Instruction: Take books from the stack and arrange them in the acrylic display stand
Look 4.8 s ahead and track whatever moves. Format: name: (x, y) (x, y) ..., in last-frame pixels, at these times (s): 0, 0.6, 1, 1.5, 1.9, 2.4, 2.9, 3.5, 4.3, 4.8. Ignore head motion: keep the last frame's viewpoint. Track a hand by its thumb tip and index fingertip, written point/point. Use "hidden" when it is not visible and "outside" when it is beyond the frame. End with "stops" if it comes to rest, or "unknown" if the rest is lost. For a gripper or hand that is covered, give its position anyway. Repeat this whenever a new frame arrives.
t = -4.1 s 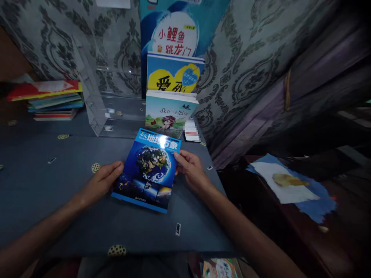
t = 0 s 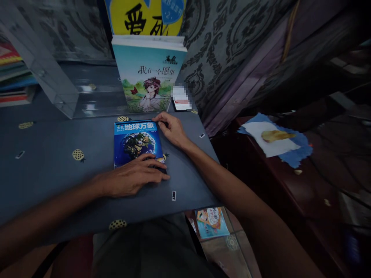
left hand: (149, 178)/(164, 189) (132, 141)/(140, 141) (132, 144)/(144, 143) (133, 144)/(144, 143) (133, 144)/(143, 143) (133, 144)/(143, 143) (106, 125)/(112, 120) (110, 124)/(115, 121) (119, 125)/(115, 119) (118, 123)/(116, 116)
right hand: (160, 123)/(153, 122) (126, 162)/(126, 166) (123, 200)/(122, 201) (154, 193)/(153, 196) (169, 185)/(168, 191) (168, 178)/(164, 184) (146, 142)/(142, 141) (144, 137)/(143, 129) (154, 126)/(158, 115) (152, 124)/(152, 123)

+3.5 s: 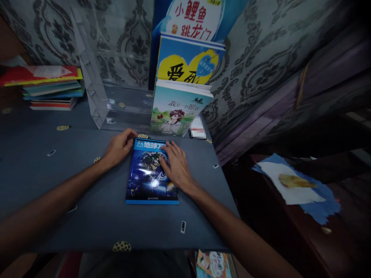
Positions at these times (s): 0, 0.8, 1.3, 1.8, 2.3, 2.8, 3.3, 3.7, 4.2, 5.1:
left hand: (133, 140)/(137, 137) (141, 142)/(138, 136) (140, 140)/(140, 134) (141, 137)/(148, 140) (142, 139)/(148, 139) (141, 138)/(147, 137) (141, 137)/(147, 138) (140, 136)/(148, 139) (141, 137)/(145, 141) (144, 141)/(143, 132)
right hand: (160, 157)/(160, 149) (172, 149)/(176, 138) (173, 148)/(171, 146) (176, 147)/(174, 144) (175, 146)/(175, 145) (177, 143)/(171, 145) (177, 143)/(169, 145) (177, 145)/(172, 147) (179, 146)/(177, 147) (178, 146)/(173, 144)

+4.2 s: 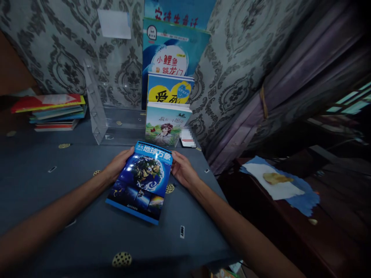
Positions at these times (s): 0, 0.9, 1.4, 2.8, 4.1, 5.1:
blue book with Earth on the cover: (144, 180) (147, 180) (148, 187) stops
left hand: (137, 149)/(141, 152) (140, 152)/(139, 144) (135, 155)/(136, 149) (137, 159)/(143, 155) (136, 161)/(143, 161) (137, 161)/(143, 160)
right hand: (170, 153)/(169, 155) (170, 153)/(166, 153) (165, 157)/(161, 157) (170, 160)/(163, 156) (150, 202)/(145, 168) (164, 166)/(158, 157)

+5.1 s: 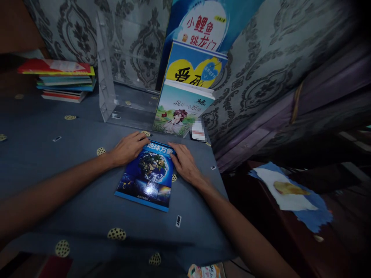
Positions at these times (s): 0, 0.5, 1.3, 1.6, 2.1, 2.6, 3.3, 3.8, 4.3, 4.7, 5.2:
left hand: (143, 144)/(148, 145) (142, 145)/(148, 145) (142, 141)/(149, 144) (140, 140)/(149, 140) (140, 139)/(149, 139) (143, 142)/(149, 142) (140, 143)/(145, 142) (141, 144)/(149, 143) (162, 160)/(169, 152) (164, 187)/(175, 179) (158, 183)/(168, 176)

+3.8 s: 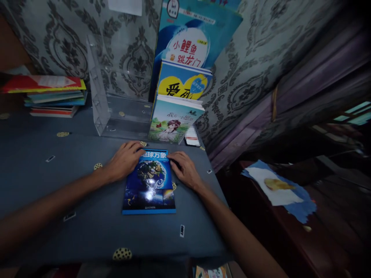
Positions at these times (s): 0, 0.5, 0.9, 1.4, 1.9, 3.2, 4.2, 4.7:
blue book with Earth on the cover: (151, 179) (150, 179) (150, 179) (150, 179) (150, 179) (151, 176) (154, 167) (155, 156)
left hand: (139, 156)/(146, 154) (161, 170)/(166, 161) (165, 198)/(175, 188) (159, 195)/(168, 186) (137, 157)/(139, 145) (139, 149)/(145, 147) (140, 165)/(147, 160) (139, 160)/(147, 154)
right hand: (172, 162)/(164, 157) (172, 162)/(163, 158) (172, 162)/(164, 158) (168, 165)/(164, 158) (163, 171)/(162, 159) (168, 172)/(164, 171) (173, 165)/(167, 163) (178, 164)/(172, 162)

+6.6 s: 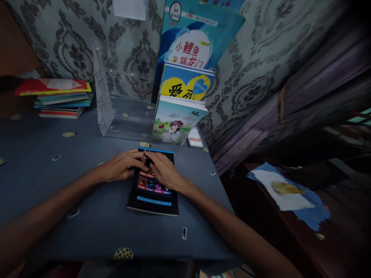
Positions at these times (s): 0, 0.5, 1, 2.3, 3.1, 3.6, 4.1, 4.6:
blue book with Earth on the cover: (154, 180) (154, 180) (154, 181) (174, 130) (182, 107) (180, 116) (174, 119) (174, 123)
left hand: (135, 167)/(150, 173) (137, 167)/(150, 172) (135, 168)/(151, 172) (155, 136)/(155, 135) (160, 110)/(160, 111) (159, 118)/(156, 123) (156, 121)/(155, 119) (158, 123)/(153, 121)
right hand: (150, 164)/(140, 152) (170, 167)/(165, 157) (176, 213)/(168, 200) (186, 139)/(182, 138) (194, 116)/(192, 117) (190, 124)/(190, 125) (189, 128)/(191, 130) (190, 131)/(190, 129)

